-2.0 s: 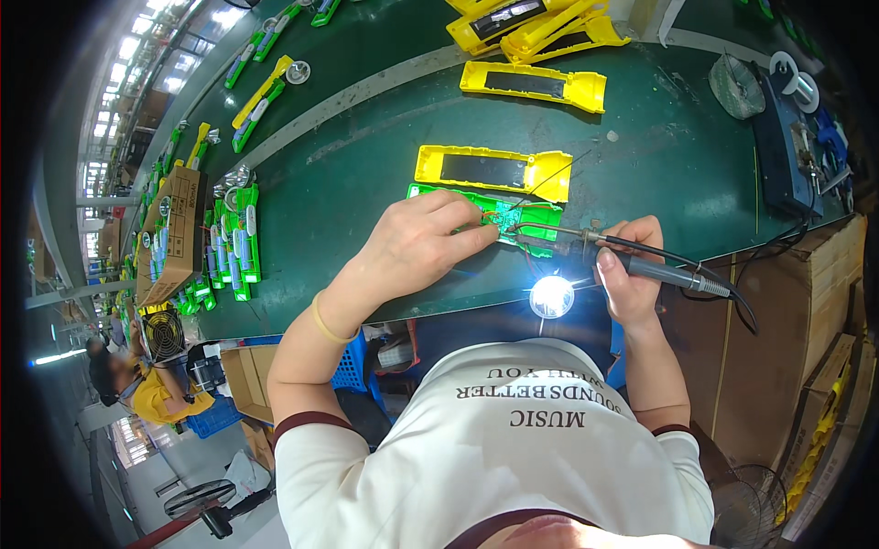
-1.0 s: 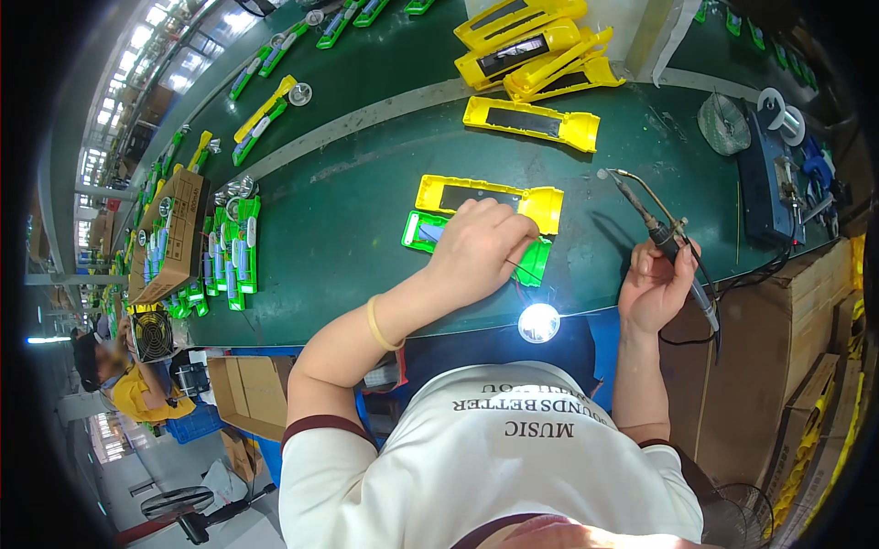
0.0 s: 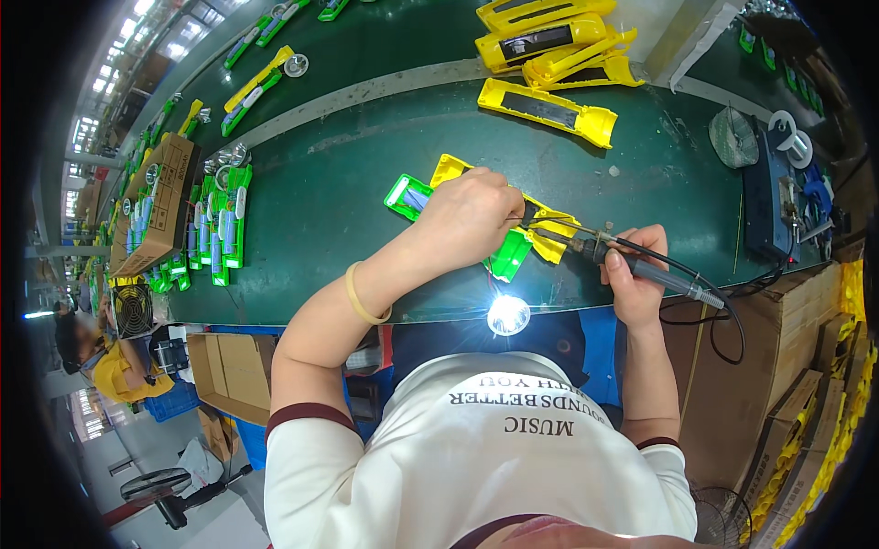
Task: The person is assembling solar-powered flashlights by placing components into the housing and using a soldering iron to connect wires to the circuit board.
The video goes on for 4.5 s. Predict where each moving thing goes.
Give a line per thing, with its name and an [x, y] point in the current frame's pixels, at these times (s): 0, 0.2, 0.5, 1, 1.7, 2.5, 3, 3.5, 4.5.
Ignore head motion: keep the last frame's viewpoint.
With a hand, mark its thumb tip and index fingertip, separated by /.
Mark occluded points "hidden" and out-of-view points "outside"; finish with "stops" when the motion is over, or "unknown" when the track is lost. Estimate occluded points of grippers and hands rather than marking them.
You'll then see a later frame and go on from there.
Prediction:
soldering iron: [632, 265] [631, 260] [651, 256] [624, 235] [594, 236] [571, 240] [592, 246] [653, 188] [642, 223]
green flashlight housing with battery: [460, 226] [460, 226] [461, 227] [459, 228] [465, 234] [465, 234] [465, 234] [465, 234] [368, 56]
yellow solar panel cover: [511, 206] [512, 207] [515, 209] [514, 210] [487, 194] [479, 188] [486, 193] [503, 205] [360, 36]
yellow solar panel cover: [545, 111] [545, 111] [545, 111] [545, 111] [545, 111] [545, 111] [545, 111] [552, 125] [556, 152]
left hand: [511, 220]/[512, 215] [510, 218]/[510, 214] [510, 218]/[509, 213] [512, 218]/[507, 209] [443, 185]/[445, 163] [449, 185]/[453, 181] [447, 184]/[453, 178] [447, 184]/[451, 179] [346, 78]/[328, 58]
right hand: [610, 250]/[627, 247] [603, 249]/[619, 245] [644, 247]/[650, 235] [611, 218]/[618, 210] [566, 219]/[586, 213] [532, 227]/[558, 219] [554, 232]/[578, 220] [652, 174]/[650, 158] [655, 227]/[650, 206]

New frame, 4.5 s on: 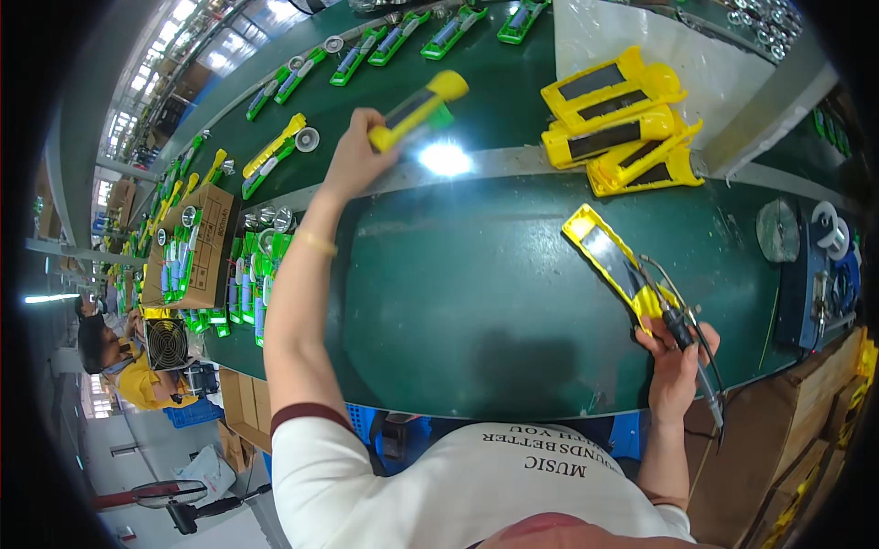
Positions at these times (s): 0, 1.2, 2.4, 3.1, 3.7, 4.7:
soldering iron: [684, 340] [662, 335] [647, 395] [651, 388] [655, 388] [642, 399]
green flashlight housing with battery: [423, 129] [389, 181] stops
yellow solar panel cover: [416, 111] [400, 139] stops
yellow solar panel cover: [614, 264] [552, 300] [542, 295] stops
green flashlight housing with battery: hidden [537, 352] [527, 345] stops
left hand: [399, 148]/[378, 121] [500, 364]/[517, 320] [521, 350]/[525, 346] [520, 352]/[525, 346] [481, 372]/[468, 361] [503, 362]/[525, 355]
right hand: [695, 349]/[694, 321] [663, 334]/[662, 309] [620, 385]/[646, 374] [631, 381]/[648, 368] [641, 382]/[660, 368] [609, 393]/[635, 381]

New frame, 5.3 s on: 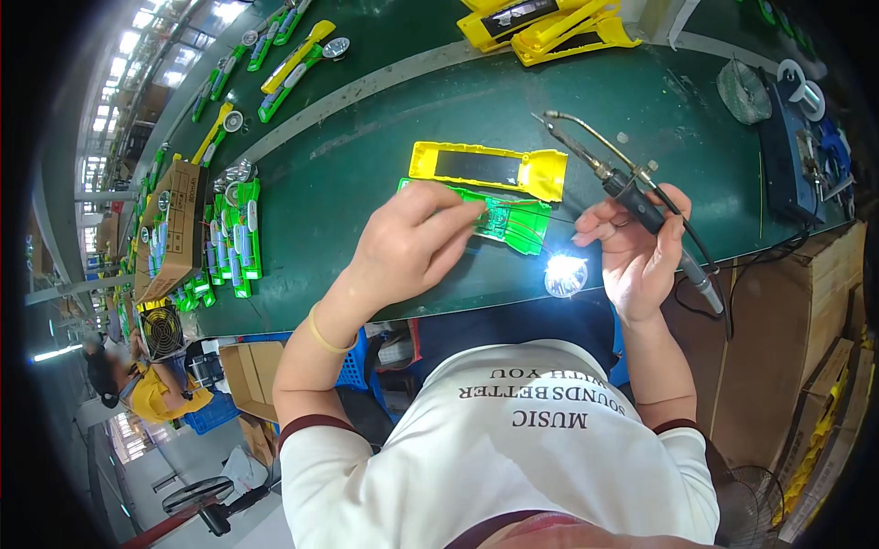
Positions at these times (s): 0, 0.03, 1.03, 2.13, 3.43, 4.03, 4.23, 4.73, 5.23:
soldering iron: [643, 209] [643, 208] [626, 267] [650, 235] [661, 228] [636, 225] [634, 223] [662, 196] [626, 182]
yellow solar panel cover: [488, 169] [488, 169] [488, 169] [488, 169] [492, 176] [491, 183] [490, 187] [494, 178] [501, 192]
green flashlight housing with battery: [478, 215] [479, 215] [479, 213] [476, 216] [466, 230] stops
left hand: [465, 240]/[480, 216] [472, 237]/[485, 211] [468, 230]/[470, 225] [464, 231]/[463, 226] [501, 193]/[503, 185] [499, 199]/[502, 194] [497, 197]/[499, 193] [497, 192]/[496, 191] [516, 218]/[516, 207]
right hand: [681, 216]/[644, 181] [684, 216]/[645, 180] [590, 261]/[613, 246] [668, 239]/[654, 219] [646, 218]/[659, 208] [601, 216]/[624, 209] [598, 215]/[619, 206] [649, 172]/[645, 166] [618, 164]/[617, 165]

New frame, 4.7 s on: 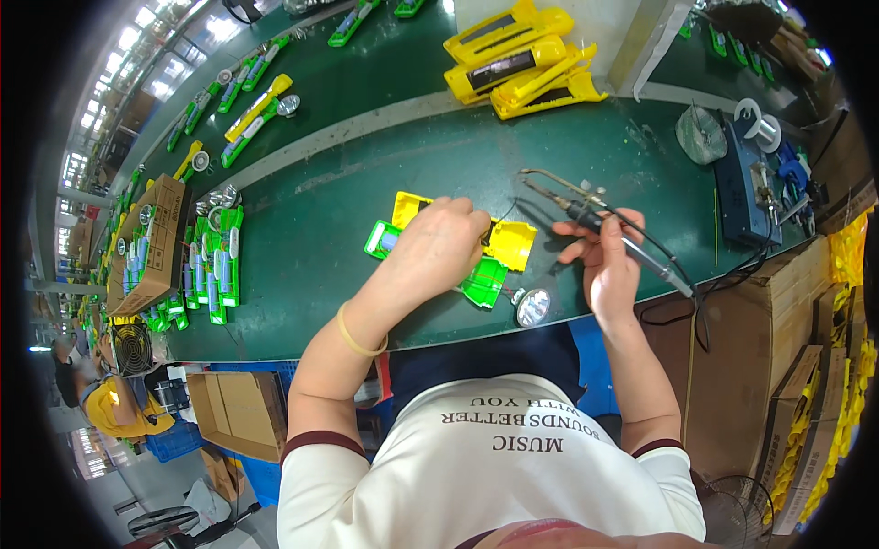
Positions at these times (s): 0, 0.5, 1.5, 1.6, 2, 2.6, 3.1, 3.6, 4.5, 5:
soldering iron: [618, 239] [585, 228] [558, 244] [548, 245] [538, 255] [530, 255] [628, 252] [625, 253] [645, 264] [618, 292]
yellow solar panel cover: [467, 226] [472, 239] [462, 241] [458, 240] [460, 237] [460, 238] [478, 243] [472, 243] [454, 248] [328, 77]
green flashlight housing with battery: [442, 265] [442, 265] [442, 265] [442, 265] [442, 265] [442, 265] [442, 265] [442, 265] [445, 272] [319, 104]
left hand: [470, 239]/[469, 238] [486, 262]/[486, 253] [414, 234]/[414, 225] [414, 235]/[415, 228] [412, 237]/[416, 232] [412, 236]/[417, 233] [411, 237]/[415, 233] [409, 235]/[414, 231] [392, 260]/[402, 225] [308, 84]/[311, 75]
right hand: [606, 218]/[603, 213] [579, 213]/[578, 213] [524, 236]/[548, 225] [515, 240]/[538, 229] [498, 249]/[522, 240] [491, 253]/[514, 241] [634, 244]/[632, 241] [633, 245]/[628, 243] [658, 261]/[651, 256] [611, 300]/[633, 288]

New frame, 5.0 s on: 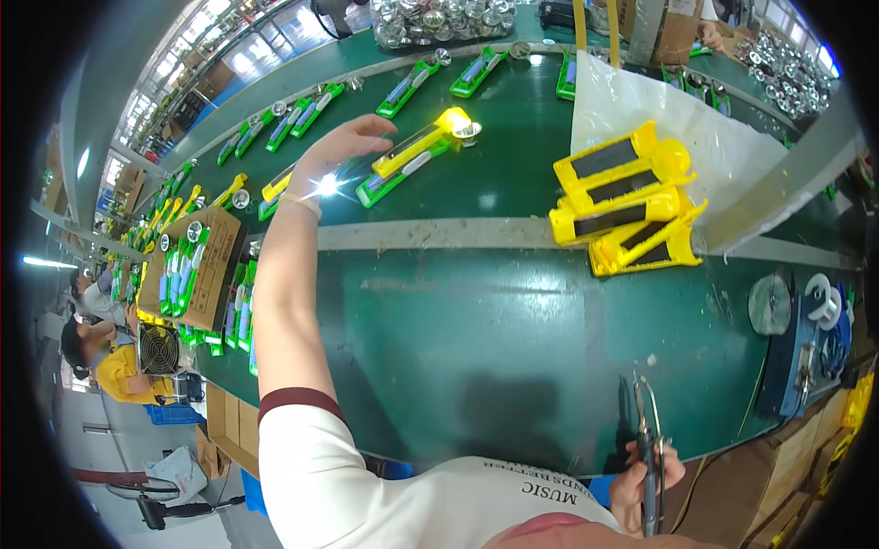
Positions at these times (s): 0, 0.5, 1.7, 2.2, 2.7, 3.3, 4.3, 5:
soldering iron: [647, 460] [656, 461] [686, 439] [713, 438] [709, 448] [708, 447] [712, 448] [714, 434]
green flashlight housing with battery: [477, 71] [477, 71] [365, 312] [571, 384] [571, 384] [571, 384] [571, 384] [484, 381]
green flashlight housing with battery: [408, 85] [433, 68] [310, 310] stops
yellow solar panel cover: [614, 220] [614, 220] [614, 220] [614, 220] [659, 234] [634, 190] [572, 333] [497, 335]
left hand: [390, 144]/[396, 130] [446, 75]/[440, 76] [367, 337]/[348, 317] [590, 341]/[598, 299] [636, 250]/[658, 236] [622, 221]/[620, 179] [481, 388]/[514, 353] [446, 386]/[459, 338]
right hand: [638, 470]/[661, 455] [652, 476]/[668, 464] [697, 445]/[695, 431] [717, 426]/[720, 419] [712, 447]/[718, 436] [711, 454]/[716, 440] [717, 453]/[721, 438] [720, 435]/[724, 427]

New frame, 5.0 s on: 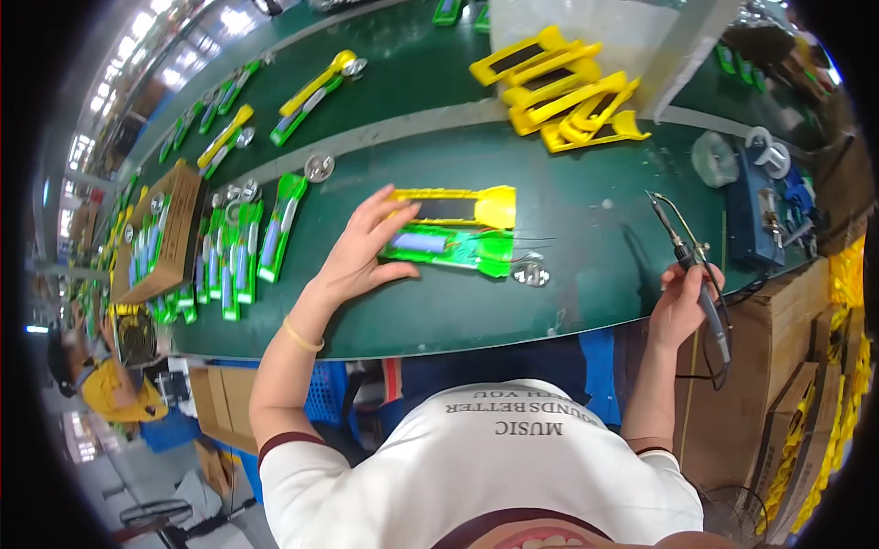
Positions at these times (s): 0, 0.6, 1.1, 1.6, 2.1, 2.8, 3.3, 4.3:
soldering iron: [692, 272] [591, 276] [574, 284] [572, 280] [579, 273] [579, 277] [574, 285] [629, 268]
left hand: [413, 272]/[415, 213] [452, 261]/[454, 252] [446, 261]/[444, 252] [446, 259]/[446, 252] [448, 260]/[448, 250] [435, 266]/[447, 253] [437, 270]/[453, 259] [480, 229]/[475, 221]
right hand: [698, 269]/[700, 264] [574, 264]/[588, 254] [545, 280]/[569, 268] [538, 277]/[559, 265] [557, 269]/[576, 258] [556, 271]/[576, 261] [543, 280]/[564, 268] [626, 258]/[633, 253]

